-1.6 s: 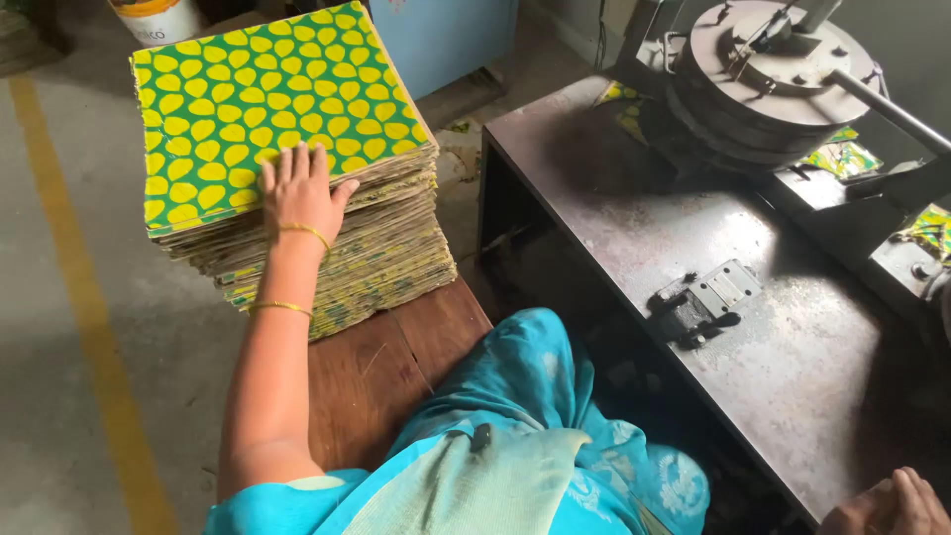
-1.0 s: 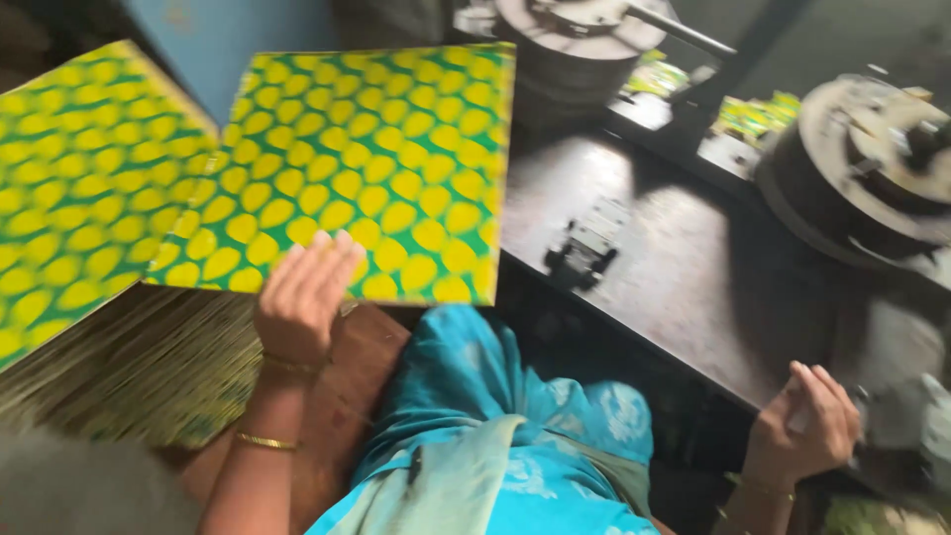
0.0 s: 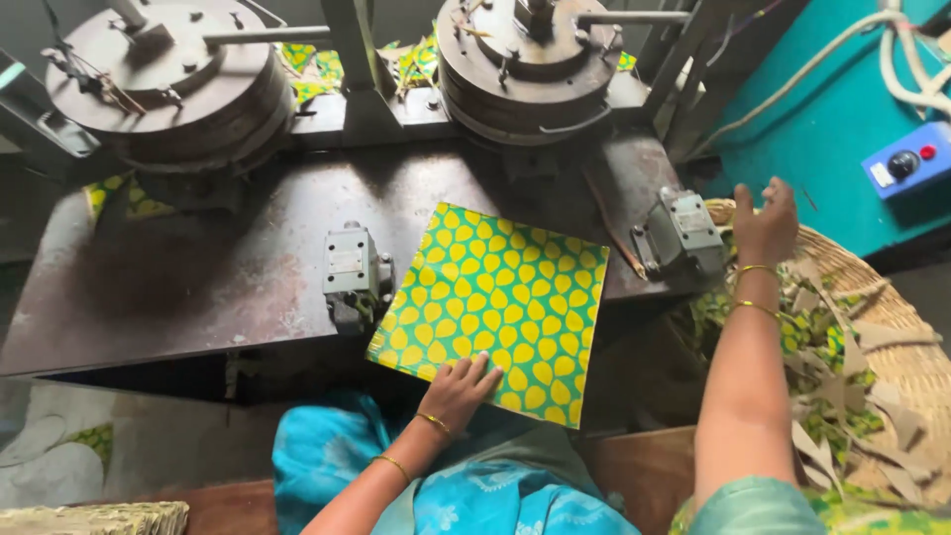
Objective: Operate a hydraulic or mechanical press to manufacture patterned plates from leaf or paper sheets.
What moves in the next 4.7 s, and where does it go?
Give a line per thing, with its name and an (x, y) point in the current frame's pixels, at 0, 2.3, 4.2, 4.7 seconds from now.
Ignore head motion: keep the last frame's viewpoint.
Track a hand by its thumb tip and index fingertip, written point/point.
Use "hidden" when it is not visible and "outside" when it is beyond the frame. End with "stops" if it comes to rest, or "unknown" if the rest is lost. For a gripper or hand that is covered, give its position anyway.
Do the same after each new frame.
green and yellow leaf-print sheet: (496, 309) (504, 261) stops
round leaf-print plate: hidden hidden (510, 109) (507, 222)
black valve lever: (743, 230) (728, 183) (755, 233) (755, 233)
right hand: (745, 187)/(771, 184) (727, 176)/(732, 178) (473, 163)/(475, 163) (517, 298)/(508, 281)

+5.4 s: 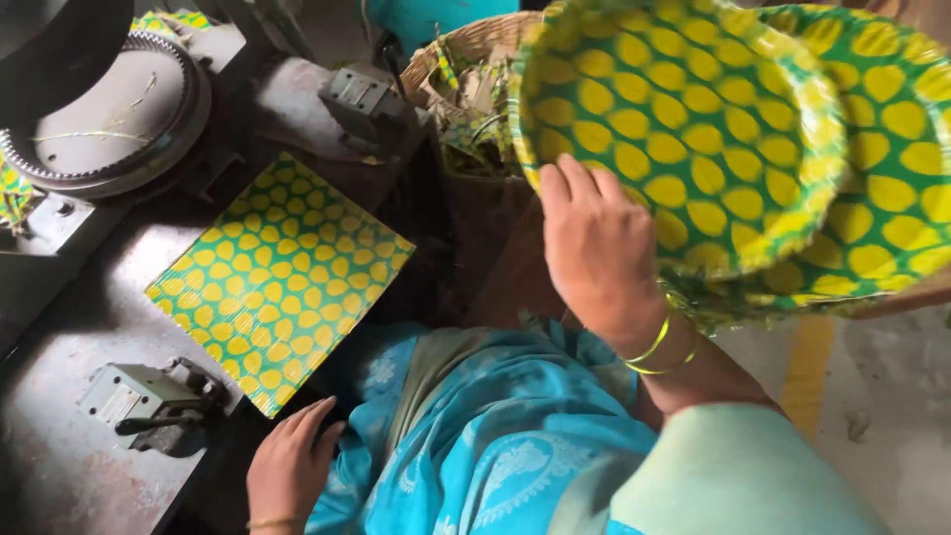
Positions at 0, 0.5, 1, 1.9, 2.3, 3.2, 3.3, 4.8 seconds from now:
green and yellow leaf-print sheet: (279, 278) (279, 278) (280, 249) (312, 261) (202, 183) (157, 134) (154, 133) (166, 143)
round leaf-print plate: (676, 134) (787, 130) (820, 128) (820, 128) hidden hidden hidden hidden
black valve lever: (392, 62) (392, 62) (392, 62) (392, 62) (392, 62) (392, 62) (392, 62) (425, 115)
left hand: (340, 424)/(330, 398) (340, 386)/(327, 362) (324, 360)/(292, 332) (306, 410)/(295, 388) (348, 512)/(325, 500) (354, 507)/(342, 503) (351, 506)/(340, 503) (344, 510)/(336, 503)
right hand: (552, 196)/(549, 171) (603, 182)/(594, 128) (513, 250)/(510, 196) (398, 290)/(367, 282) (295, 200)/(254, 199) (147, 223)/(120, 204) (145, 225)/(119, 206) (407, 86)/(414, 79)

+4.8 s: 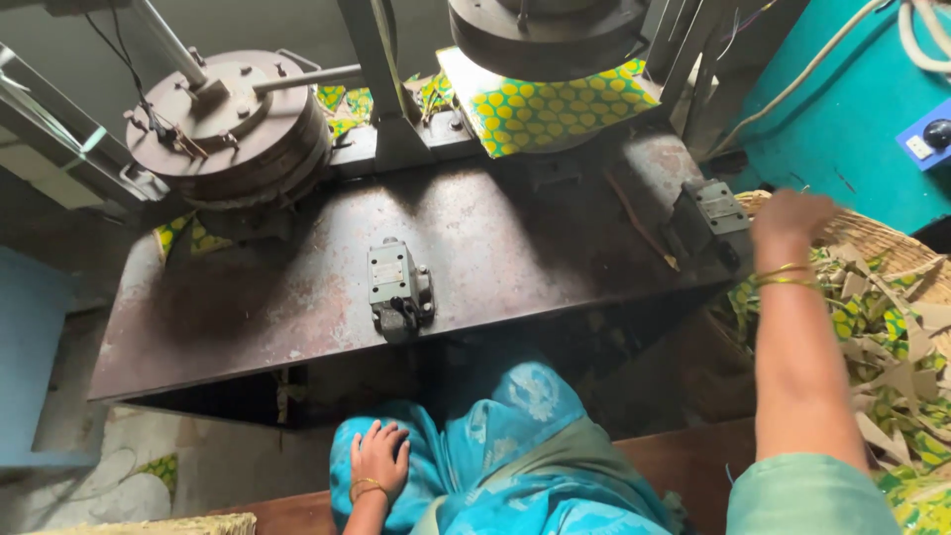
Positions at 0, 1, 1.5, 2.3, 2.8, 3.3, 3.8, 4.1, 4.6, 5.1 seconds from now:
black valve lever: (761, 241) (772, 223) (772, 223) (776, 247) (778, 255) (776, 254) (777, 255) (779, 250) stops
right hand: (765, 205)/(776, 204) (492, 151)/(488, 130) (548, 159)/(566, 116) (791, 232)/(792, 238) (791, 232)/(791, 245) (783, 226)/(792, 247) (788, 222)/(792, 243) (789, 219)/(794, 242) stops

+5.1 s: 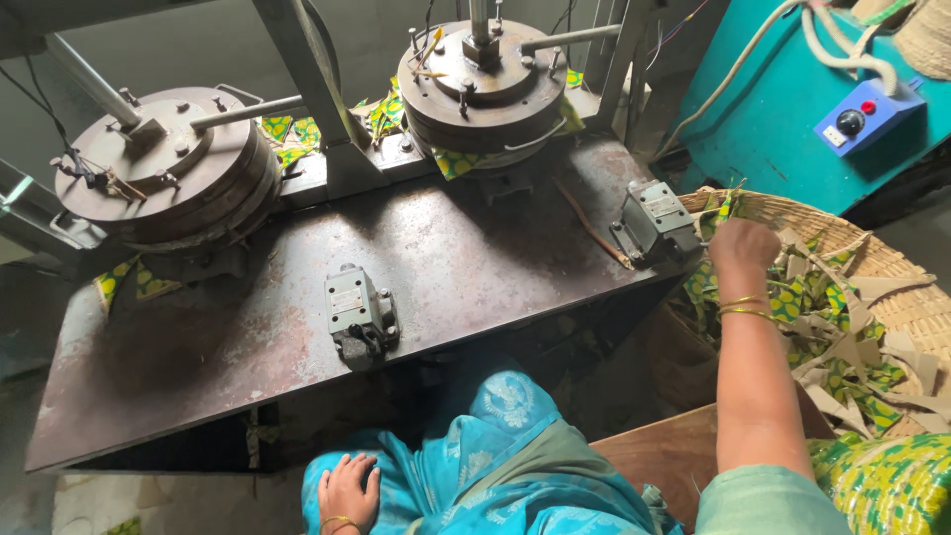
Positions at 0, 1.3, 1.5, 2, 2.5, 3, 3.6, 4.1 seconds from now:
black valve lever: (363, 339) (363, 339) (363, 339) (344, 363) (339, 391) (335, 355) hidden hidden
left hand: (376, 471)/(371, 458) (350, 530)/(334, 512) outside/(330, 530) outside/(326, 520) outside/(318, 523) outside outside outside
right hand: (721, 220)/(730, 237) (682, 197)/(700, 197) (557, 204)/(571, 186) (281, 386)/(285, 395) (300, 444)/(296, 441) (286, 379)/(290, 376) (342, 268)/(344, 262) outside

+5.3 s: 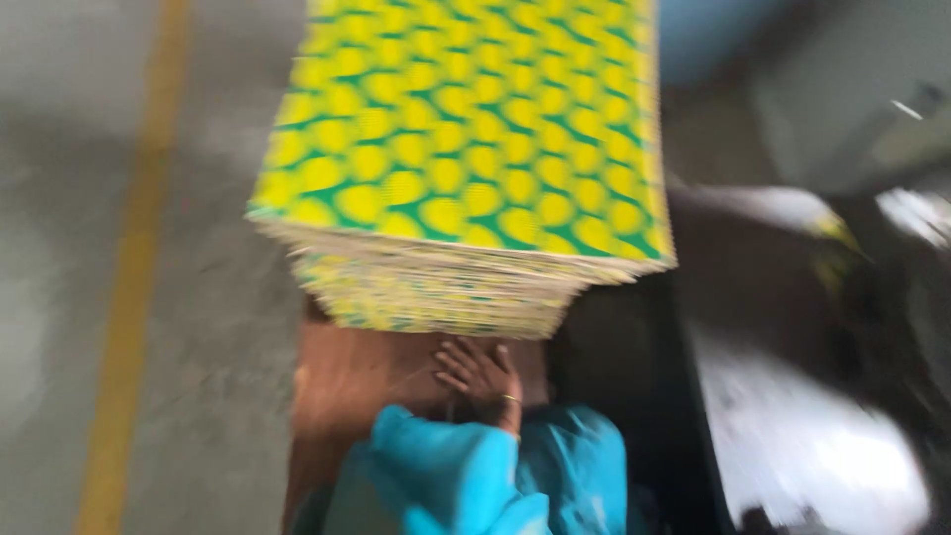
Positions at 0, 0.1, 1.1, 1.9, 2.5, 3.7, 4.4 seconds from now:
round leaf-print plate: hidden outside outside outside (756, 405) (667, 403) (655, 339)
triangular paper offcut: hidden hidden hidden hidden (842, 347) outside (879, 514)
left hand: (500, 346)/(457, 336) (501, 348)/(455, 338) (528, 356)/(477, 346) (521, 353)/(478, 342) (514, 356)/(467, 348) (599, 342)/(607, 335) (581, 326)/(582, 315)
right hand: (822, 442)/(856, 450) outside outside (948, 372)/outside (667, 423)/(707, 398) outside/(838, 524) outside

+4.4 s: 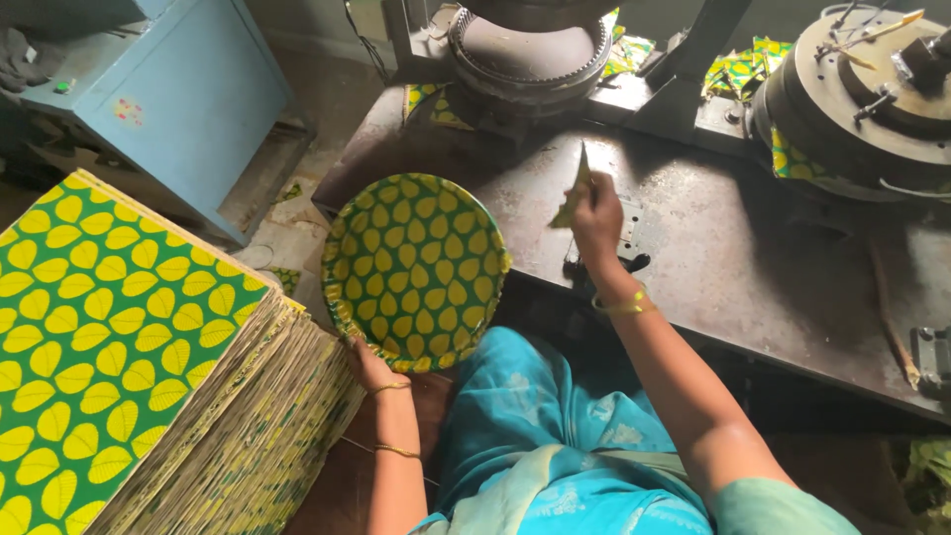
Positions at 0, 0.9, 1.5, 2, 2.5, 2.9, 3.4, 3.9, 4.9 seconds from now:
green and yellow leaf-print sheet: (97, 334) (97, 334) (97, 334) (97, 334) (52, 363) (490, 329) (514, 219) (515, 52) (499, 36)
round leaf-print plate: (415, 270) outside outside hidden hidden hidden hidden hidden hidden
triangular paper offcut: (574, 193) (530, 193) stops
left hand: (351, 336)/(352, 326) (538, 297)/(556, 279) (641, 350)/(649, 326) (232, 337)/(164, 315) (164, 393)/(153, 369) (376, 407)/(396, 403) (393, 293)/(378, 278) (420, 352)/(408, 348) (415, 354)/(411, 347)
right hand: (577, 182)/(578, 176) outside outside (839, 424)/(881, 408) (780, 368)/(803, 349) (744, 358)/(833, 311) (688, 251)/(673, 246) (600, 94)/(596, 74) (556, 90)/(552, 65)

